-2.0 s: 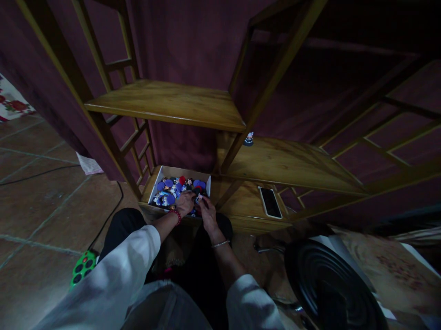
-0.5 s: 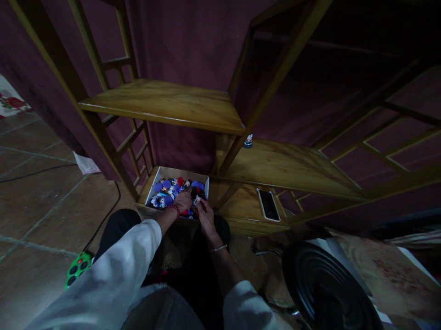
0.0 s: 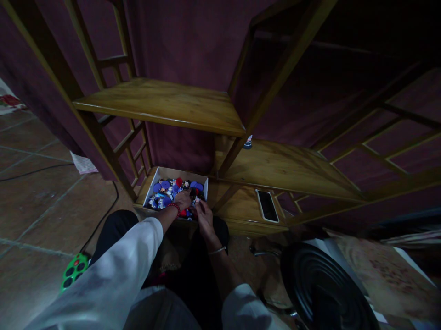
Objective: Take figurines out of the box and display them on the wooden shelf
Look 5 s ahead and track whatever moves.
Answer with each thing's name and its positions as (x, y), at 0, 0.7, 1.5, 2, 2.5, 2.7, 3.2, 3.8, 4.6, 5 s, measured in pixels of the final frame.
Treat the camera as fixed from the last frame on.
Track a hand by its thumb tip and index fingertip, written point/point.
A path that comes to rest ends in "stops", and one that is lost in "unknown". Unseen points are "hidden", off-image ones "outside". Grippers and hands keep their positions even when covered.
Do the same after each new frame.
dark round figurine base: hidden hidden hidden hidden hidden (188, 190) (187, 191) (184, 195) (182, 201) (180, 203)
left hand: (192, 197)/(192, 191) (195, 194)/(193, 191) (196, 191)/(193, 191) (190, 193)/(191, 188) (188, 194)/(189, 188) (187, 193)/(189, 187) (185, 193)/(187, 187) (182, 197)/(184, 191) (178, 204)/(182, 197) (177, 205)/(180, 200)

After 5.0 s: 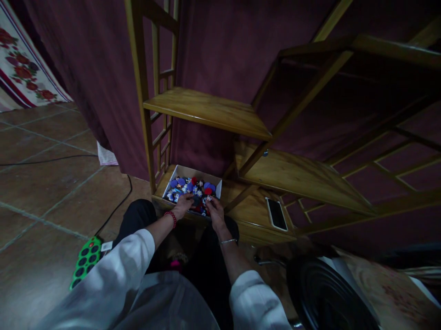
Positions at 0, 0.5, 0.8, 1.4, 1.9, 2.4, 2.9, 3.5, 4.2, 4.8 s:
small white cat figurine: (209, 199) (205, 199) (203, 198) (202, 198) stops
right hand: (207, 200)/(208, 196) (202, 200)/(204, 196) (201, 199)/(203, 195) stops

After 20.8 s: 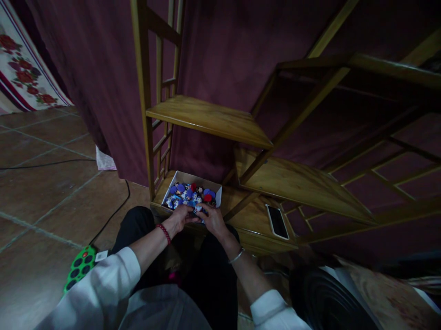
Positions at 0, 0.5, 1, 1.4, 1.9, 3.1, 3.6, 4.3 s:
small white cat figurine: (198, 208) (198, 205) (200, 204) (204, 202) (214, 202) (233, 197) (243, 197) (248, 199)
dark round figurine base: (192, 214) (191, 212) (193, 211) (197, 209) (208, 209) (229, 204) (240, 204) (245, 206)
left hand: (194, 211)/(196, 210) (192, 207)/(194, 206) (195, 204)/(197, 204) (199, 203)/(201, 203) (211, 204)/(212, 204) (231, 201)/(231, 200) (240, 203)/(243, 202) (247, 205)/(247, 204)
right hand: (198, 211)/(195, 206) (197, 208)/(194, 202) (201, 207)/(199, 202) (205, 206)/(202, 203) (214, 207)/(212, 201) (235, 203)/(230, 196) (244, 204)/(239, 198) (248, 203)/(243, 198)

